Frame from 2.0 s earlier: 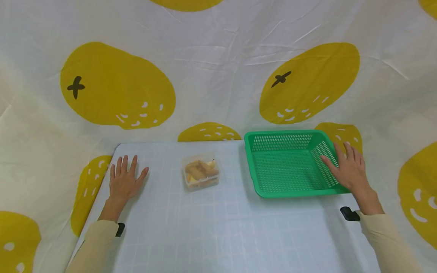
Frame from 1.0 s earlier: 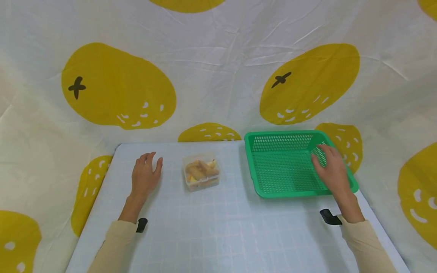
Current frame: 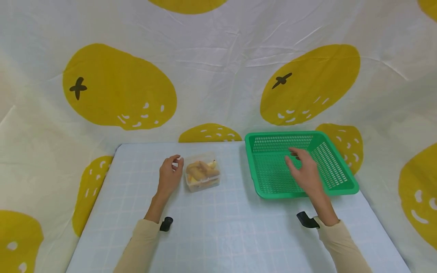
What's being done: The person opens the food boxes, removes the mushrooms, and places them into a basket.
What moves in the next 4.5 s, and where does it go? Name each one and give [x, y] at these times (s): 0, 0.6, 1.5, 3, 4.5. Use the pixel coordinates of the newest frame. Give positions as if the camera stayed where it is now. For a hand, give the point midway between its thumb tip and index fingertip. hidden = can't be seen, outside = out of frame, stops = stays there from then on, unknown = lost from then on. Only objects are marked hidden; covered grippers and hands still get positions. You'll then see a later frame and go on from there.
left hand: [179, 158] [183, 161] [183, 161] [183, 160] [186, 164]
right hand: [289, 155] [267, 159] [228, 168] [202, 182] [202, 182]

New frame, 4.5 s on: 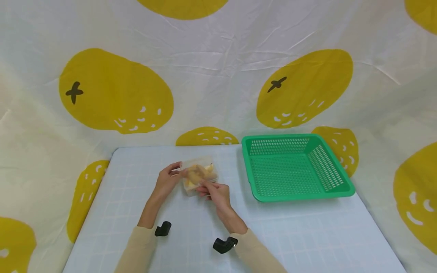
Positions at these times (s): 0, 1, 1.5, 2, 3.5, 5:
left hand: [183, 167] [188, 179] [187, 179] [188, 179] [182, 166] [183, 168]
right hand: [199, 185] [200, 185] [198, 175] [206, 164] [212, 144] [206, 159]

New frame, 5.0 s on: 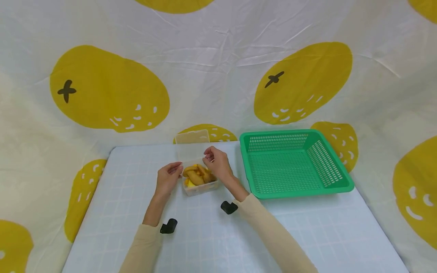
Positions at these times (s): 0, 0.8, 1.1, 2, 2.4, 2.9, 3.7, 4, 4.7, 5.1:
large brown mushroom: [206, 174] [204, 172] [208, 170] [237, 154] [252, 150] [262, 164] [260, 169] stops
right hand: [203, 157] [198, 167] [203, 162] [239, 143] [255, 142] [262, 157] [248, 152] [236, 151] [200, 164] [193, 172]

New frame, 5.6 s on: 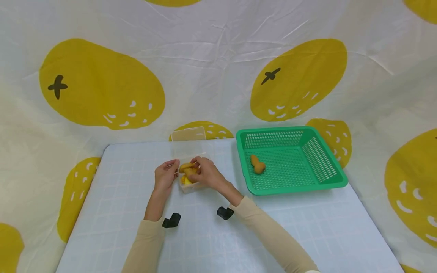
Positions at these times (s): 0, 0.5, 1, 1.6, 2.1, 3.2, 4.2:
large brown mushroom: [190, 171] [195, 167] [219, 156] [252, 142] [263, 147] [270, 160] [269, 160]
right hand: [188, 171] [196, 164] [220, 153] [256, 140] [266, 144] [264, 150] [219, 148]

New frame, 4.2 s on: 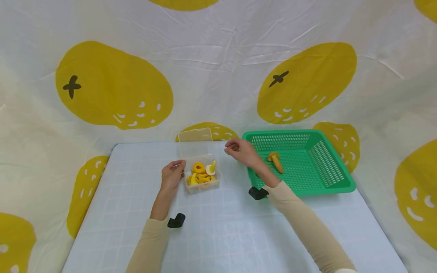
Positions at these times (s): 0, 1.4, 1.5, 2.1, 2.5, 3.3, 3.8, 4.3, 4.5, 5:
small yellow mushroom with pale cap: [212, 168] [211, 161] [214, 159] [237, 152] [256, 154] [266, 181] [270, 183] [273, 189] stops
right hand: [225, 150] [211, 162] [214, 159] [241, 150] [262, 152] [271, 178] [274, 182] [274, 177] [266, 171] [238, 162]

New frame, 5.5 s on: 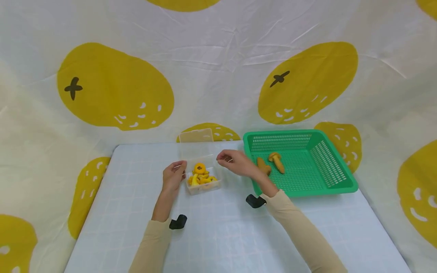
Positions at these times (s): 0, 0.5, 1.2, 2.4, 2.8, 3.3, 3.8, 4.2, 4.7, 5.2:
small orange-yellow mushroom with dimpled cap: [200, 168] [200, 168] [200, 168] [223, 162] [242, 161] [262, 167] [263, 186] stops
right hand: [216, 163] [202, 164] [198, 169] [224, 161] [244, 160] [264, 167] [263, 179] [255, 169] [233, 160] [209, 162]

